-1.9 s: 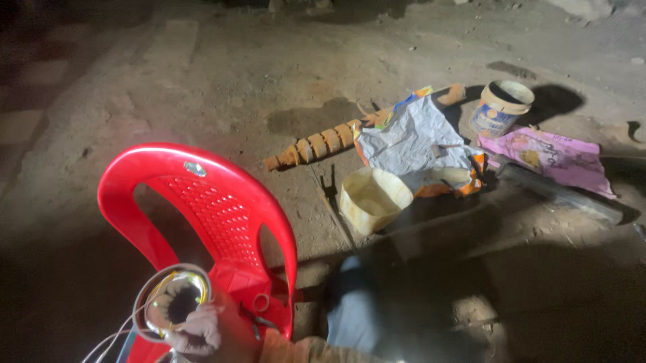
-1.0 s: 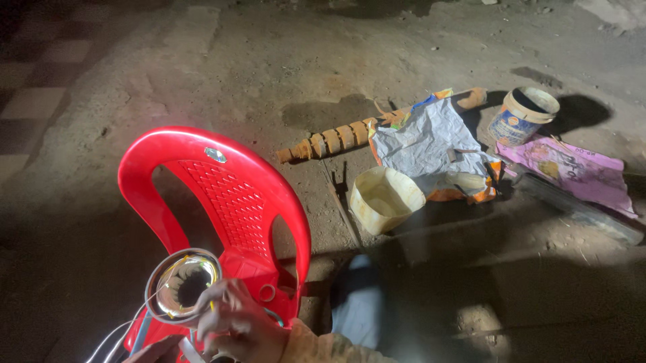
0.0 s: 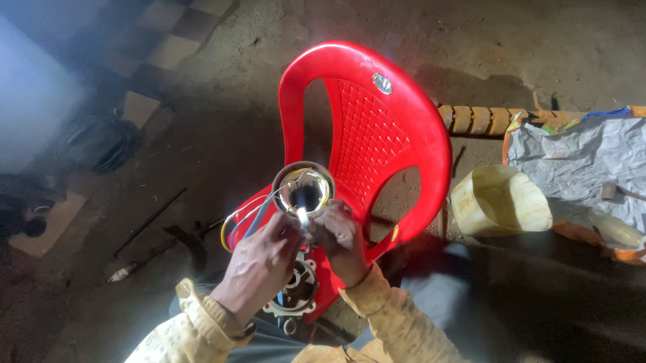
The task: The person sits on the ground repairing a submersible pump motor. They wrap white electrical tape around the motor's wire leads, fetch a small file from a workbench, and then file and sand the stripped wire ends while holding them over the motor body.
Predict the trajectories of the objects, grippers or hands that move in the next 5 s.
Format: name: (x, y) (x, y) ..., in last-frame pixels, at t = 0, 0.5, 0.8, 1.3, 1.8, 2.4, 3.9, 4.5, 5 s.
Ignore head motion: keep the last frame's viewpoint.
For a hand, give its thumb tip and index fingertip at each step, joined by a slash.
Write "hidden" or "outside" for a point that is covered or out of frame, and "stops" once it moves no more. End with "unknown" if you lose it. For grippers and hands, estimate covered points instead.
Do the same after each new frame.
white electrical tape roll: (305, 222) (318, 229) (320, 242) (316, 243) hidden hidden (306, 220) (290, 213) (308, 226)
left hand: (293, 247)/(301, 228) (306, 246)/(296, 219) (301, 249)/(299, 224) (296, 257)/(303, 236) (294, 225)/(286, 219) (300, 224)/(289, 219) (304, 239)/(298, 225) (301, 230)/(291, 228) (300, 243)/(298, 227)
right hand: (310, 226)/(310, 231) (318, 232)/(313, 223) (316, 236)/(315, 224) (315, 239)/(309, 227) (311, 239)/(304, 226) (315, 239)/(309, 228) (312, 238)/(307, 227) (313, 239)/(306, 233) (309, 245)/(307, 235)

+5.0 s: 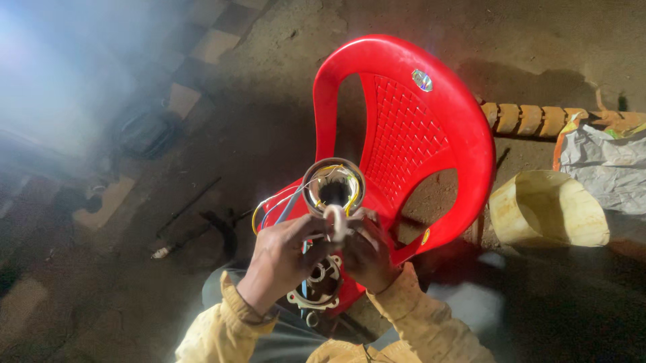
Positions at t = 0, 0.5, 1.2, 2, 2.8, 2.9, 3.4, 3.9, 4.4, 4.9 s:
white electrical tape roll: (335, 223) (340, 244) (319, 214) (324, 234) (333, 249) (319, 218) (333, 248) (329, 250) (317, 220) (315, 216)
yellow wire lead with taped splice: (340, 227) (338, 222) (337, 223) (338, 223) (338, 225) (336, 226) (337, 224) (332, 231) (330, 236) (332, 231)
left hand: (327, 240)/(325, 224) (328, 261)/(328, 229) (322, 221)/(316, 224) (321, 233)/(312, 212) (329, 267)/(319, 239) (322, 238)/(309, 233) (328, 266)/(321, 240) (323, 272)/(316, 235) (316, 219)/(307, 222) (321, 239)/(316, 232)

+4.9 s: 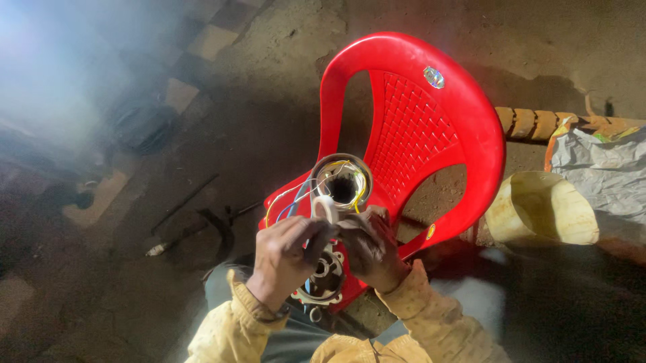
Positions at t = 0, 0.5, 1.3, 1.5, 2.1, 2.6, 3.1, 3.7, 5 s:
white electrical tape roll: (324, 210) (339, 243) (336, 243) (316, 211) (332, 230) (332, 241) (323, 220) (320, 215) (326, 225)
left hand: (330, 232)/(326, 225) (329, 262)/(326, 227) (324, 263)/(325, 234) (325, 232)/(316, 228) (326, 244)/(319, 229) (325, 260)/(321, 226) (324, 247)/(313, 214) (320, 233)/(304, 213) (326, 251)/(314, 219)
right hand: (344, 234)/(337, 223) (343, 238)/(340, 216) (333, 244)/(332, 220) (336, 241)/(336, 227) (333, 244)/(332, 223) (332, 245)/(330, 217) (330, 242)/(328, 220) (332, 245)/(331, 224) (340, 247)/(332, 221)

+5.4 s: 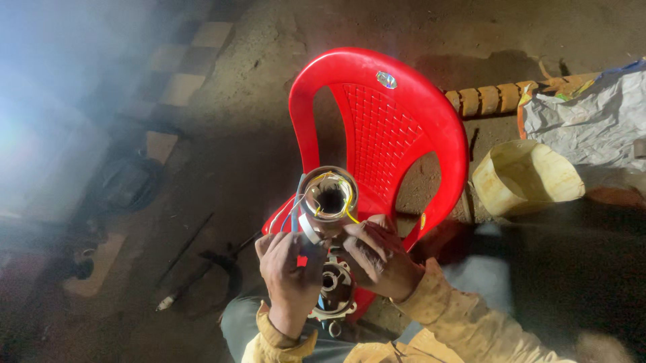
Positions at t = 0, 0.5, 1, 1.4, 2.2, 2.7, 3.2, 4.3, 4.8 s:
white electrical tape roll: (309, 229) (332, 248) (323, 228) (320, 239) (321, 239) (335, 260) (336, 231) (339, 257) (337, 233)
left hand: (323, 243)/(308, 247) (330, 258)/(321, 246) (338, 267)/(311, 225) (325, 253)/(316, 248) (331, 254)/(318, 245) (320, 266)/(324, 246) (329, 265)/(332, 253) (323, 255)/(325, 238) (322, 267)/(325, 235)
right hand: (338, 261)/(335, 236) (339, 260)/(332, 235) (354, 248)/(341, 232) (350, 259)/(337, 239) (353, 254)/(345, 242) (356, 249)/(347, 240) (333, 253)/(331, 237) (346, 261)/(351, 247) (347, 227)/(346, 227)

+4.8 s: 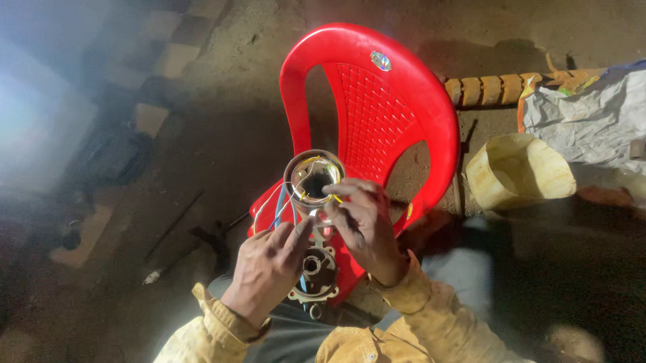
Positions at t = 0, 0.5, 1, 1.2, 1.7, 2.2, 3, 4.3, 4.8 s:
white electrical tape roll: (321, 219) (319, 233) (326, 211) (326, 222) (323, 236) (325, 217) (320, 226) (318, 227) (318, 212)
left hand: (304, 252)/(308, 220) (305, 253)/(317, 226) (308, 253)/(316, 232) (303, 254)/(310, 225) (309, 256)/(319, 225) (312, 261)/(317, 233) (308, 251)/(316, 225) (301, 247)/(310, 225) (312, 245)/(312, 235)
right hand: (332, 213)/(331, 213) (315, 219)/(321, 225) (315, 230)/(322, 218) (331, 213)/(328, 209) (318, 220)/(321, 218) (323, 237)/(321, 228) (319, 217)/(331, 232) (318, 213)/(328, 224) (315, 234)/(318, 217)

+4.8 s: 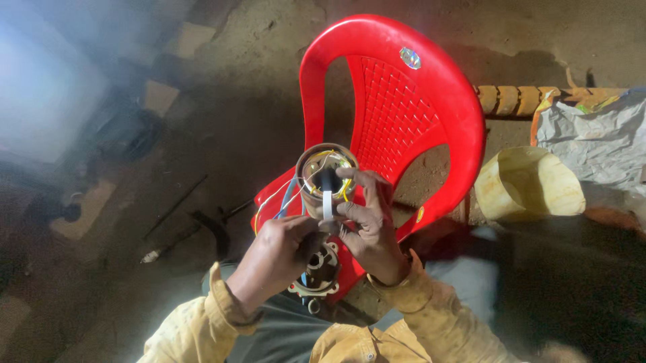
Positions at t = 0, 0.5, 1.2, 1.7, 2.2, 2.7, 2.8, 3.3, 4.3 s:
white electrical tape roll: (328, 207) (329, 238) (331, 238) (328, 233) (324, 217) (338, 204) (343, 198) (360, 158) (343, 240)
yellow wire lead with taped splice: (333, 225) (333, 219) (333, 219) (332, 217) (331, 215) (332, 212) (336, 213) (318, 238) (316, 241)
left hand: (318, 240)/(320, 229) (313, 235)/(321, 218) (314, 233)/(323, 219) (309, 238)/(321, 214) (315, 243)/(322, 210) (324, 226)/(328, 212) (330, 234)/(335, 212) (283, 247)/(274, 225) (251, 340)/(251, 333)
right hand: (323, 229)/(328, 212) (332, 244)/(330, 231) (330, 245)/(339, 226) (341, 206)/(339, 211) (331, 206)/(329, 204) (337, 225)/(333, 208) (339, 210)/(334, 199) (379, 172)/(361, 177) (364, 243)/(362, 238)

